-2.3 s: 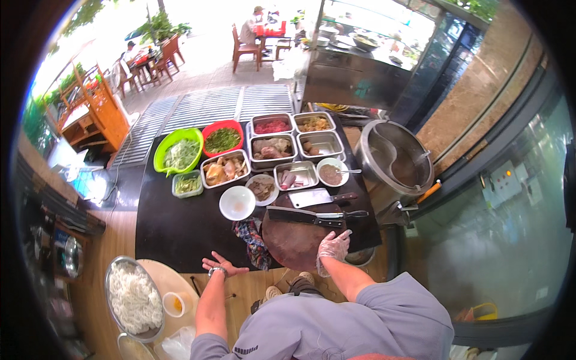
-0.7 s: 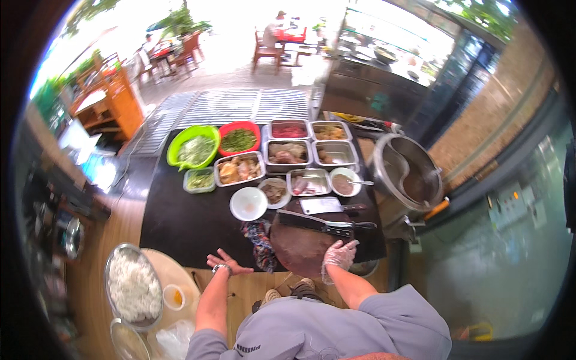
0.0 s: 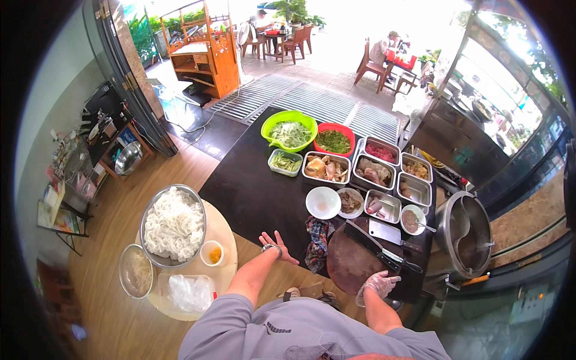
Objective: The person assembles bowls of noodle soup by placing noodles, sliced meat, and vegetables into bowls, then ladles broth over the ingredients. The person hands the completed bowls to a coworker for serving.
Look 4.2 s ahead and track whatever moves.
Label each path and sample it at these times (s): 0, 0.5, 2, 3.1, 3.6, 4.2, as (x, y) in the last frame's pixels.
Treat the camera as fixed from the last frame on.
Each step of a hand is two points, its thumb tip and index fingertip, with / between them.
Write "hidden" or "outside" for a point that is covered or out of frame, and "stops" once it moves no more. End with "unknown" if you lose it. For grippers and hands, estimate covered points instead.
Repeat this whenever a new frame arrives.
clear plastic glove: hidden hidden (358, 271) (358, 254) (350, 247) (353, 246)
left hand: (299, 264)/(273, 233) (298, 264)/(273, 231) (338, 258)/(332, 261) (332, 237)/(323, 238) (314, 245)/(306, 230) (342, 270)/(351, 256)
right hand: (387, 273)/(400, 278) (387, 273)/(400, 279) (347, 264)/(342, 265) (375, 261)/(384, 252) (379, 252)/(389, 248) (386, 260)/(393, 254)

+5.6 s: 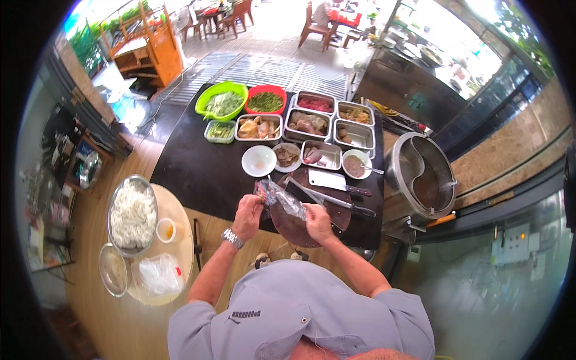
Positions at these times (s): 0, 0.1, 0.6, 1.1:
dark patterned cloth: (263, 193) (269, 199) (257, 200) (243, 199)
left hand: (260, 207)/(260, 201) (273, 209)/(274, 202) (253, 195)/(263, 188) (242, 189)/(239, 184)
right hand: (305, 213)/(304, 205) (286, 206)/(284, 200) (252, 202)/(247, 190) (250, 221)/(247, 199)

